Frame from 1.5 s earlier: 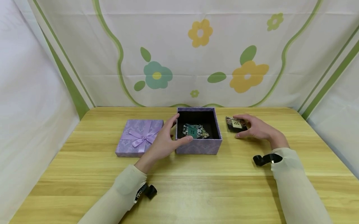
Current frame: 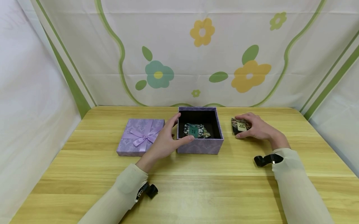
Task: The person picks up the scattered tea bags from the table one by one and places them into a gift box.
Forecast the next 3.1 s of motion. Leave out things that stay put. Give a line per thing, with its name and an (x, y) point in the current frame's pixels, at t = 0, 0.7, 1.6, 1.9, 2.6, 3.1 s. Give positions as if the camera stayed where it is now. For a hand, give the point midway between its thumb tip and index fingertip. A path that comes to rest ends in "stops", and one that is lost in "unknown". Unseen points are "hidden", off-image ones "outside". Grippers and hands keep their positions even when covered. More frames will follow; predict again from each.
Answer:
dark patterned tea bag with cream label: hidden (239, 125) (237, 118) (236, 115) (224, 116) (208, 118)

